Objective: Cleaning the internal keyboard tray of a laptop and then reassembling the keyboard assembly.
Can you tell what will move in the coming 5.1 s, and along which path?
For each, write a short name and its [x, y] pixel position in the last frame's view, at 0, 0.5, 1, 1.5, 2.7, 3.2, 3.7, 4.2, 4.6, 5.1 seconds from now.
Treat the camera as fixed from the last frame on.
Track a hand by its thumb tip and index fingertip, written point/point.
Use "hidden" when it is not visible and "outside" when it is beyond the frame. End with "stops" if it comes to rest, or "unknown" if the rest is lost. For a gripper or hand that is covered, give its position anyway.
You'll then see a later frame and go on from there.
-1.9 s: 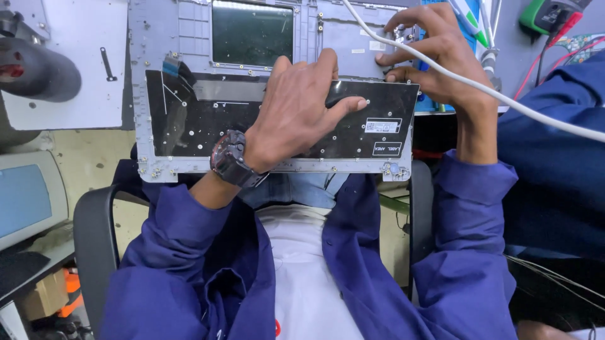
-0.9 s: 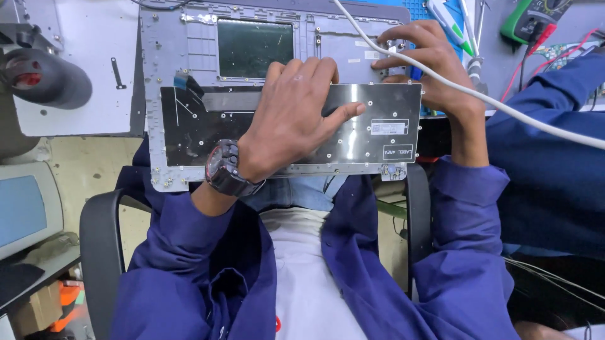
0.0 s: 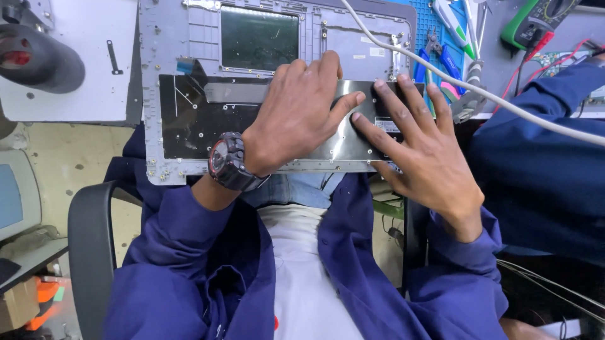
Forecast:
black laptop keyboard: [291, 119] [296, 117] [289, 118] [262, 126] [287, 105] [300, 119] [382, 160] [322, 129] [327, 141] [299, 106]
gray laptop top case with keyboard tray: [279, 87] [279, 87] [265, 88] [284, 81] [301, 60] [278, 79] [278, 85] [285, 89] [288, 92] [284, 79]
left hand: [362, 95]/[335, 82] [368, 206]/[361, 196] [333, 163]/[340, 151] [342, 169]/[350, 143] [338, 167]/[344, 141] [332, 156]/[334, 141] [333, 201]/[338, 170] [291, 163]/[315, 186] [291, 173]/[318, 188] [346, 239]/[349, 234]
right hand: [373, 157]/[354, 114] [379, 151]/[356, 129] [376, 152]/[341, 132] [242, 183]/[214, 118] [301, 108]/[201, 95] [295, 123]/[232, 119] [407, 139]/[312, 89] [411, 129]/[397, 69] [349, 204]/[357, 99] [316, 151]/[286, 56]

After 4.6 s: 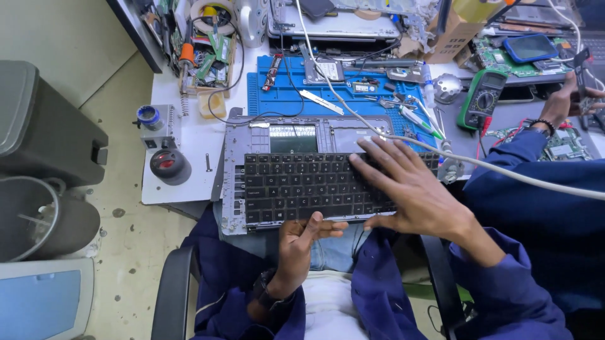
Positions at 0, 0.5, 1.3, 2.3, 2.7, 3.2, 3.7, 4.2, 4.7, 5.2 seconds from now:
black laptop keyboard: [340, 187] [320, 174] [326, 173] [318, 172] [318, 171] [313, 170] [310, 172] [319, 169] stops
left hand: [320, 213]/[340, 227] [367, 261]/[370, 263] [460, 329]/[453, 292] [296, 201]/[298, 144] [297, 200]/[300, 141] [297, 200]/[293, 144] [296, 202]/[291, 148] [297, 202]/[290, 147] [297, 199]/[291, 143] [295, 202]/[287, 142]
right hand: [363, 229]/[352, 157] [336, 205]/[309, 146] [365, 214]/[365, 185] [399, 174]/[397, 157] [401, 173]/[401, 155] [419, 122]/[417, 113] [386, 130]/[381, 121] [404, 148]/[392, 140] [406, 148]/[398, 141] [399, 149]/[395, 141]

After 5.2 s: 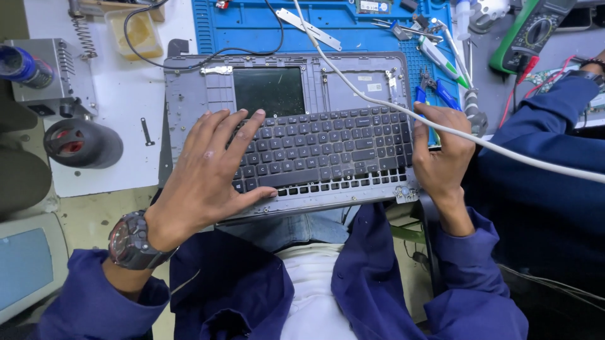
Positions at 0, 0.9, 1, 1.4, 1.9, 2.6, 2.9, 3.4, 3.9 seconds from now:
black laptop keyboard: [308, 149] [302, 150] [302, 150] [303, 151] [319, 152] [324, 148] [311, 147] [314, 145] [316, 142]
left hand: [275, 193]/[261, 112] [280, 193]/[270, 120] [279, 193]/[270, 119] [277, 192]/[268, 118] [278, 193]/[265, 112] [279, 187]/[266, 114] [275, 170]/[262, 111] stops
right hand: [419, 117]/[414, 106] [437, 113]/[435, 99] [438, 113]/[435, 99] [440, 114]/[435, 99] [434, 117]/[434, 99] [425, 119]/[427, 102] [401, 122]/[401, 106] [400, 120]/[399, 104] [405, 122]/[406, 103]

